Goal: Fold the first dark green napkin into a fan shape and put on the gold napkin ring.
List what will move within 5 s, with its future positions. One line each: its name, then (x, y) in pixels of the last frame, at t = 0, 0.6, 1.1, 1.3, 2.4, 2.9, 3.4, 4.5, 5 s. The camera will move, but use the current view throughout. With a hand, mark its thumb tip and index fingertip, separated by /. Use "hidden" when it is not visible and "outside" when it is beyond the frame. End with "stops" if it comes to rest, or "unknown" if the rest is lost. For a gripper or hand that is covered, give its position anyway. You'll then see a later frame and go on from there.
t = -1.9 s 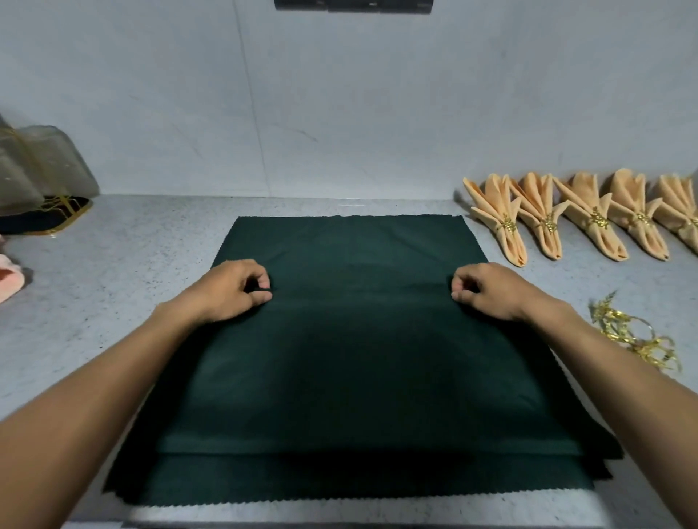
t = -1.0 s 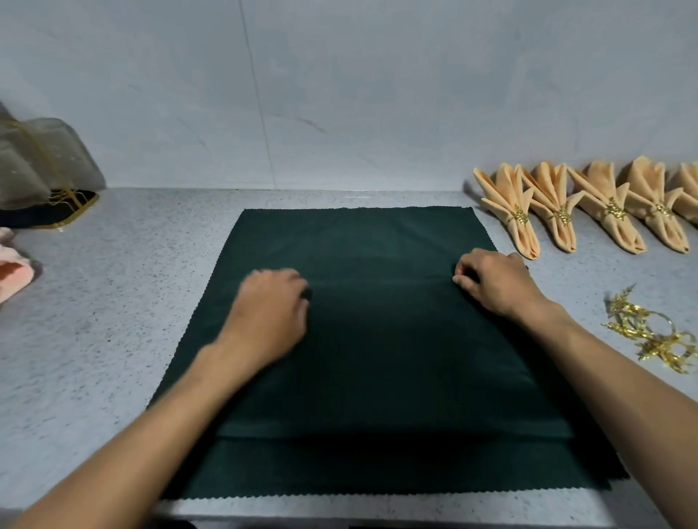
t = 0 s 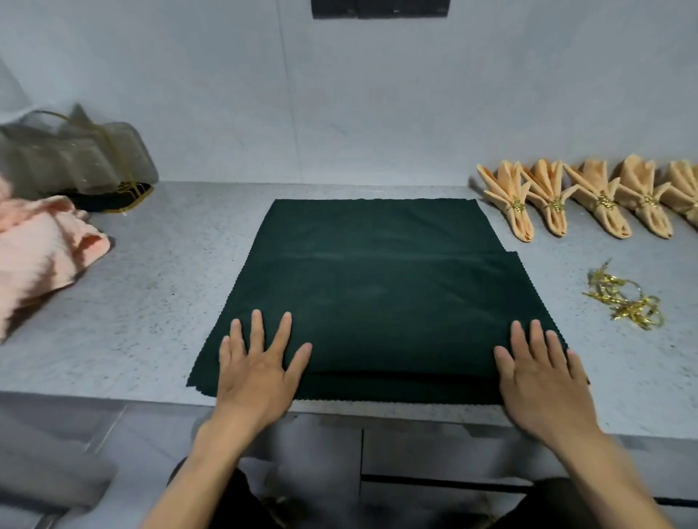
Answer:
dark green napkin: (387, 314) (399, 315) (405, 312) (409, 309) (393, 317) (395, 311) (411, 317) (410, 321) (399, 321)
left hand: (305, 346)/(283, 309) (285, 274)/(288, 258) (275, 258)/(277, 257) (315, 270)/(320, 267) (221, 367)/(221, 360) (321, 318)/(310, 293) (342, 329)/(335, 290) (372, 338)/(338, 287) (370, 338)/(337, 288)
right hand: (508, 345)/(522, 319) (349, 332)/(355, 296) (350, 319)/(355, 294) (378, 288)/(370, 282) (374, 338)/(373, 340) (370, 340)/(370, 344) (323, 296)/(333, 279) (504, 265)/(508, 258) (443, 321)/(443, 316)

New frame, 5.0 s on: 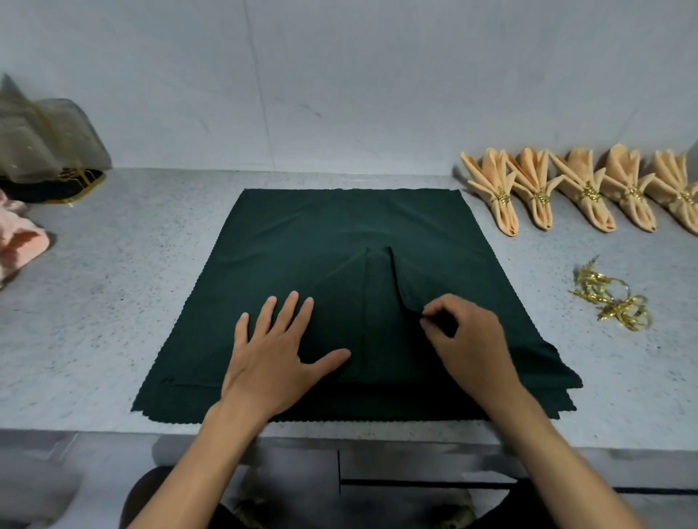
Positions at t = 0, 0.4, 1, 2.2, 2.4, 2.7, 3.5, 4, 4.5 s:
dark green napkin: (376, 327) (366, 331) (365, 328) (369, 332) (366, 326) (367, 322) (370, 332) (367, 333) (390, 319)
left hand: (344, 349)/(308, 291) (343, 347)/(307, 291) (364, 360)/(366, 323) (379, 383)/(391, 358) (391, 375)/(400, 355) (387, 366)/(389, 327) (309, 351)/(329, 325) (260, 343)/(292, 334) (313, 291)/(304, 311)
right hand: (423, 327)/(424, 321) (387, 365)/(383, 357) (395, 383)/(375, 350) (497, 367)/(496, 327) (495, 328)/(491, 297) (392, 347)/(383, 339) (360, 359)/(362, 351) (366, 363)/(364, 368) (355, 335)/(370, 344)

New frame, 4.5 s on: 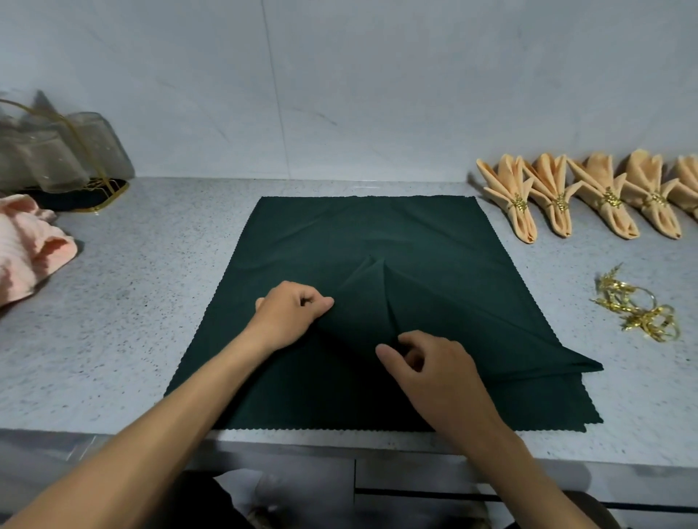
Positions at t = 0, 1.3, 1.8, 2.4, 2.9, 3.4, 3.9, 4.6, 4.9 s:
dark green napkin: (409, 327) (419, 330) (414, 331) (397, 344) (392, 342) (374, 319) (370, 318) (370, 322) (395, 331)
left hand: (331, 299)/(322, 318) (386, 292)/(380, 266) (421, 398)/(423, 384) (353, 380)/(348, 383) (337, 378)/(347, 372) (349, 368)/(347, 360) (343, 368)/(348, 361) (306, 301)/(313, 280) (363, 369)/(361, 333)
right hand: (375, 344)/(389, 352) (392, 338)/(391, 344) (435, 334)/(426, 322) (497, 377)/(470, 366) (493, 408)/(451, 392) (403, 270)/(404, 255) (404, 282)/(397, 265) (423, 358)/(421, 343) (435, 324)/(437, 311)

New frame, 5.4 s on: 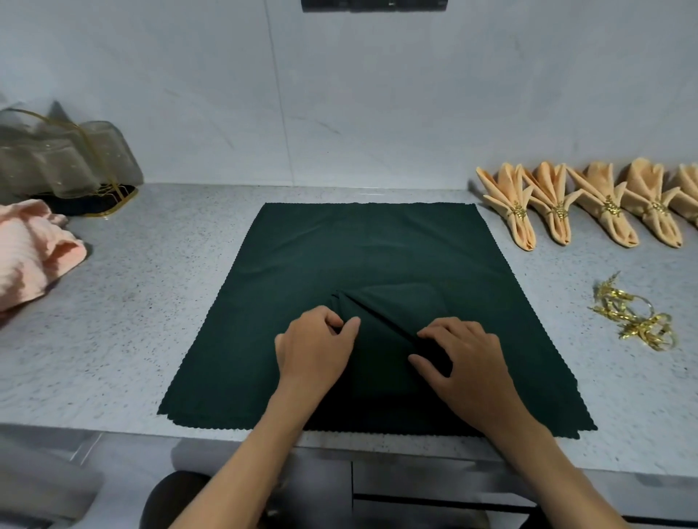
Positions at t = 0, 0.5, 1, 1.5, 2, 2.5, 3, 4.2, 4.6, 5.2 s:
dark green napkin: (390, 336) (392, 335) (395, 331) (394, 334) (391, 334) (385, 334) (387, 328) (396, 338) (424, 350) (422, 356)
left hand: (353, 315)/(344, 331) (342, 315)/(340, 326) (410, 319)/(399, 287) (393, 318)/(384, 286) (385, 317)/(377, 287) (358, 395)/(362, 343) (351, 355)/(357, 350) (377, 331)/(372, 330) (414, 339)/(402, 332) (430, 361)/(404, 355)
right hand: (414, 356)/(420, 342) (417, 355)/(422, 343) (422, 354)/(421, 345) (416, 295)/(415, 276) (422, 353)/(417, 312) (418, 349)/(414, 331) (415, 356)/(421, 365) (427, 396)/(418, 387) (397, 405)/(400, 400) (447, 365)/(432, 346)

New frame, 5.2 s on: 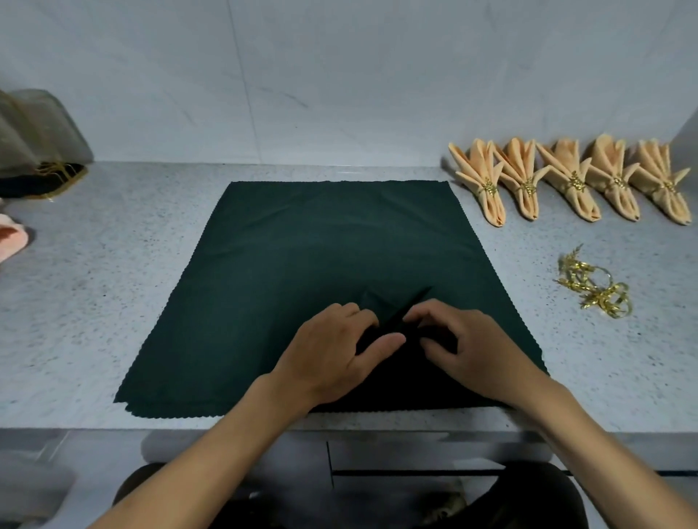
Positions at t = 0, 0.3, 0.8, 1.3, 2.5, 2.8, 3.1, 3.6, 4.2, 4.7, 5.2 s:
dark green napkin: (393, 333) (387, 332) (382, 331) (359, 320) (341, 323) (345, 320) (349, 315) (367, 316) (376, 333) (369, 333) (367, 331)
left hand: (400, 337)/(376, 333) (378, 343)/(375, 332) (373, 346)/(377, 346) (353, 320)/(360, 328) (315, 356)/(325, 313) (313, 338)/(328, 318) (314, 323)/(332, 316) (351, 317)/(350, 316) (383, 322)/(387, 288) (368, 332)/(369, 287) (367, 358)/(358, 293)
right hand: (418, 340)/(403, 322) (402, 324)/(410, 310) (400, 320)/(410, 319) (383, 357)/(392, 352) (369, 341)/(371, 333) (376, 337)/(366, 328) (391, 339)/(385, 329) (410, 303)/(406, 289) (401, 323)/(397, 282) (381, 318)/(385, 277) (405, 340)/(390, 317)

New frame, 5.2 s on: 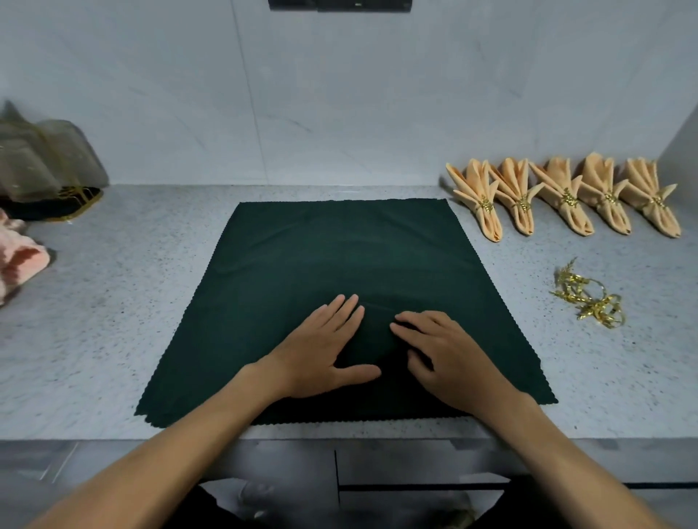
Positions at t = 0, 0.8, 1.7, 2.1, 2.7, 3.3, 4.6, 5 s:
dark green napkin: (373, 344) (375, 329) (383, 321) (387, 319) (405, 316) (420, 308) (388, 296) (395, 308)
gold leaf napkin ring: hidden hidden hidden hidden hidden hidden (483, 298) (464, 313)
left hand: (374, 369)/(363, 308) (356, 339)/(356, 335) (353, 316)/(355, 323) (366, 328)/(372, 304) (372, 327)/(372, 317) (406, 306)/(412, 299) (364, 293)/(370, 288) (373, 303)/(382, 298)
right hand: (410, 351)/(394, 330) (421, 334)/(398, 319) (423, 334)/(415, 319) (422, 336)/(415, 318) (432, 320)/(435, 325) (559, 291)/(565, 277) (482, 306)/(461, 271) (467, 309)/(445, 275)

